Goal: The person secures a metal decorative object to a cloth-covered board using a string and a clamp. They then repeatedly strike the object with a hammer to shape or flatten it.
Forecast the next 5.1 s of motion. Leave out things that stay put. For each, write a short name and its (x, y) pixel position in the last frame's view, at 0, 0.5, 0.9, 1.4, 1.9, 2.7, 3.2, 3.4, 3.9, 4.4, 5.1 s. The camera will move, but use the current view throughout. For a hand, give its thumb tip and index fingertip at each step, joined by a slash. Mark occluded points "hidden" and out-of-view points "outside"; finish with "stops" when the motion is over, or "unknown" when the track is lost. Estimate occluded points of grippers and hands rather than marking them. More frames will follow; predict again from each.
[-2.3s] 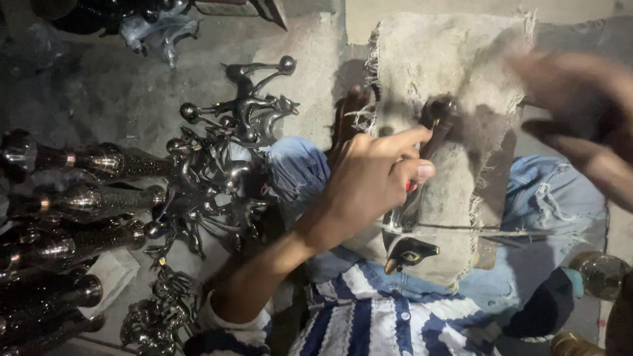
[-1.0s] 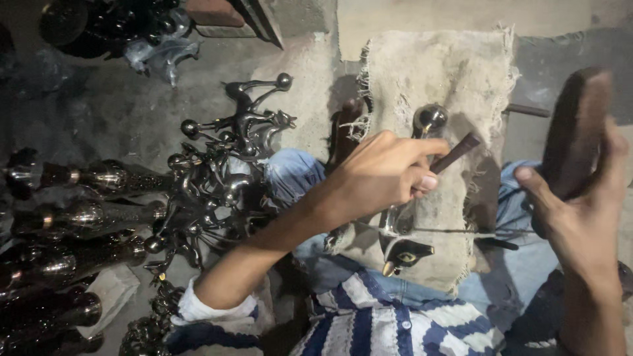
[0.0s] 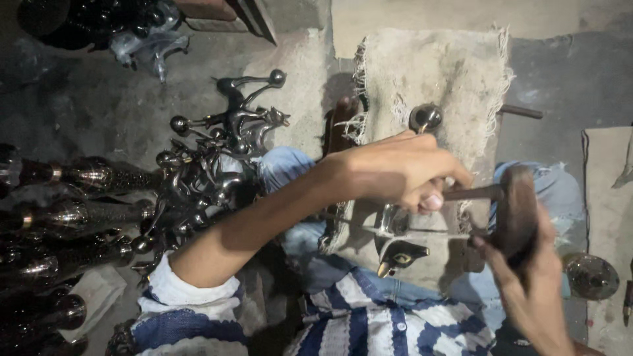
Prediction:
dark metal chisel with red band: (457, 195) (398, 146) (400, 146) (391, 149) (371, 157) (374, 172) (393, 169) (400, 168) (411, 169) (431, 170) (410, 149)
wooden mallet block: (516, 216) (560, 141) (512, 59) (444, 89) (394, 75) (368, 70) (445, 83) (459, 90) (485, 125) (563, 105) (564, 166)
left hand: (451, 184)/(464, 185) (404, 167)/(405, 151) (405, 160)/(409, 151) (388, 162)/(398, 151) (379, 168)/(378, 156) (384, 182)/(380, 175) (393, 186)/(390, 168) (400, 180)/(397, 162) (413, 184)/(412, 155) (421, 187)/(433, 158) (425, 163)/(428, 141)
right hand: (485, 248)/(525, 200) (513, 172)/(559, 132) (484, 102)/(502, 55) (467, 118)/(409, 74) (422, 111)/(386, 45) (457, 111)/(379, 47) (462, 130)/(421, 36) (488, 140)/(454, 56) (504, 152)/(475, 108) (509, 181)/(504, 116) (504, 189)/(550, 162)

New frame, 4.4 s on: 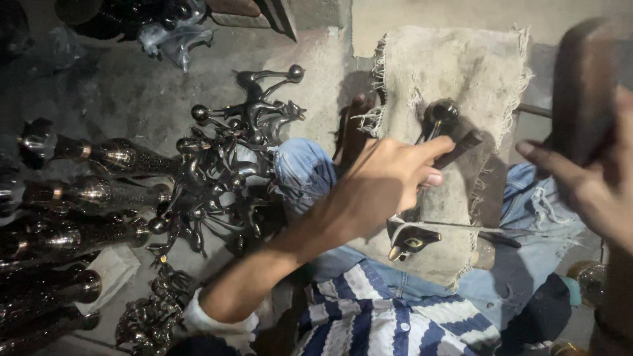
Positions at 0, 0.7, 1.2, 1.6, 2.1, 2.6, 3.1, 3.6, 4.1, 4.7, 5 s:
dark metal chisel with red band: (445, 159) (426, 136) (406, 145) (410, 148) (398, 163) (403, 178) (425, 174) (432, 165) (453, 173) (419, 156) (402, 164)
wooden mallet block: (582, 99) (581, 164) (550, 67) (506, 32) (452, 53) (455, 97) (544, 82) (580, 98) (552, 155) (596, 166) (569, 101)
left hand: (434, 175)/(448, 148) (440, 149)/(444, 129) (409, 158)/(412, 151) (402, 159)/(406, 133) (394, 172)/(398, 162) (410, 189)/(395, 182) (410, 182)/(413, 161) (424, 183)/(432, 159) (425, 173)/(463, 152) (422, 171)/(437, 141) (400, 174)/(407, 162)
right hand: (524, 175)/(521, 109) (518, 186)/(567, 160) (535, 110)/(554, 57) (475, 71)/(476, 6) (484, 109)/(455, 32) (474, 132)/(447, 72) (515, 131)/(495, 104) (548, 148)/(548, 112) (533, 192)/(542, 129) (538, 187)/(605, 144) (511, 140)/(555, 84)

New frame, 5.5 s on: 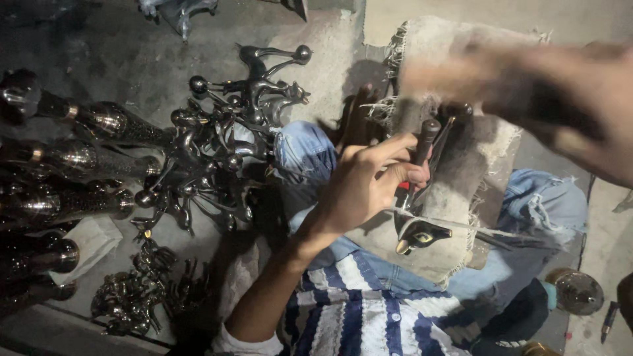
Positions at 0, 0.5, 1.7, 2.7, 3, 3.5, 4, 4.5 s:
dark metal chisel with red band: (420, 154) (400, 169) (428, 168) (457, 174) (464, 181) (444, 151) (423, 159) (418, 161)
wooden mallet block: (490, 84) (464, 70) (514, 145) (531, 174) (574, 188) (558, 216) (542, 161) (537, 68)
left hand: (417, 166)/(424, 155) (399, 180)/(403, 173) (417, 173)/(426, 167) (424, 184)/(465, 161) (440, 182)/(485, 163) (446, 167)/(452, 123) (412, 172)/(422, 165) (404, 172)/(419, 175)
right hand: (519, 123)/(500, 89) (488, 92)/(452, 69) (517, 143)/(538, 115) (519, 209)/(523, 151) (524, 212)/(584, 171) (510, 234)/(546, 202) (516, 202)/(570, 120) (498, 104)/(486, 4)

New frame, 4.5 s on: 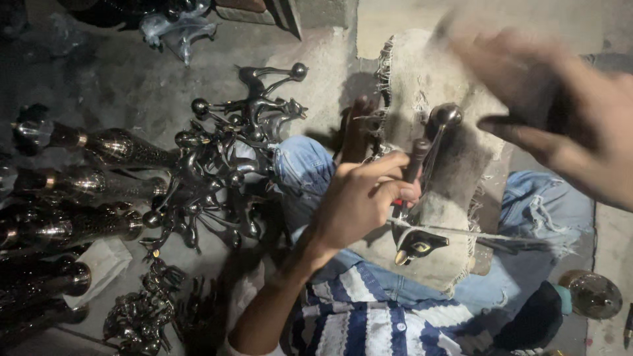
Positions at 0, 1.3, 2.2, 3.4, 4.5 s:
dark metal chisel with red band: (412, 170) (408, 172) (403, 175) (365, 227) (389, 230)
wooden mallet block: (509, 79) (501, 96) (458, 138) hidden hidden
white string: (431, 229) (431, 229) (431, 229) (431, 229) (404, 234)
left hand: (400, 182)/(414, 184) (397, 178)/(411, 179) (400, 182)/(406, 184) (395, 244)/(385, 222) (424, 269)/(406, 203)
right hand: (478, 114)/(454, 23) (516, 120)/(474, 54) (527, 163)/(482, 114) (519, 235)/(522, 213) (492, 277)/(542, 242)

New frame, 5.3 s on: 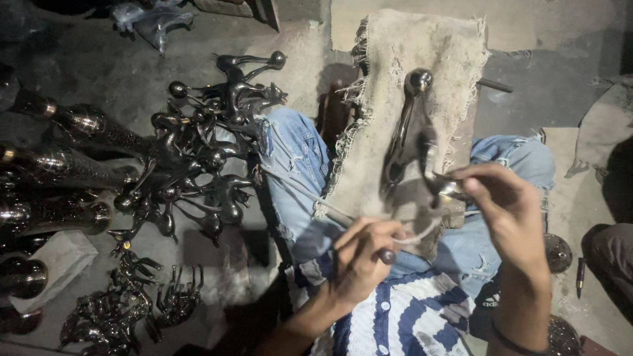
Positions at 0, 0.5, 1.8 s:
dark metal chisel with red band: (384, 255) (358, 222) (294, 120)
white string: (401, 240) (374, 219) (394, 138)
left hand: (405, 233)/(393, 236) (379, 219)/(369, 216) (317, 112)/(298, 107)
right hand: (465, 183)/(457, 173) (447, 190)/(448, 194) (481, 165)/(483, 151)

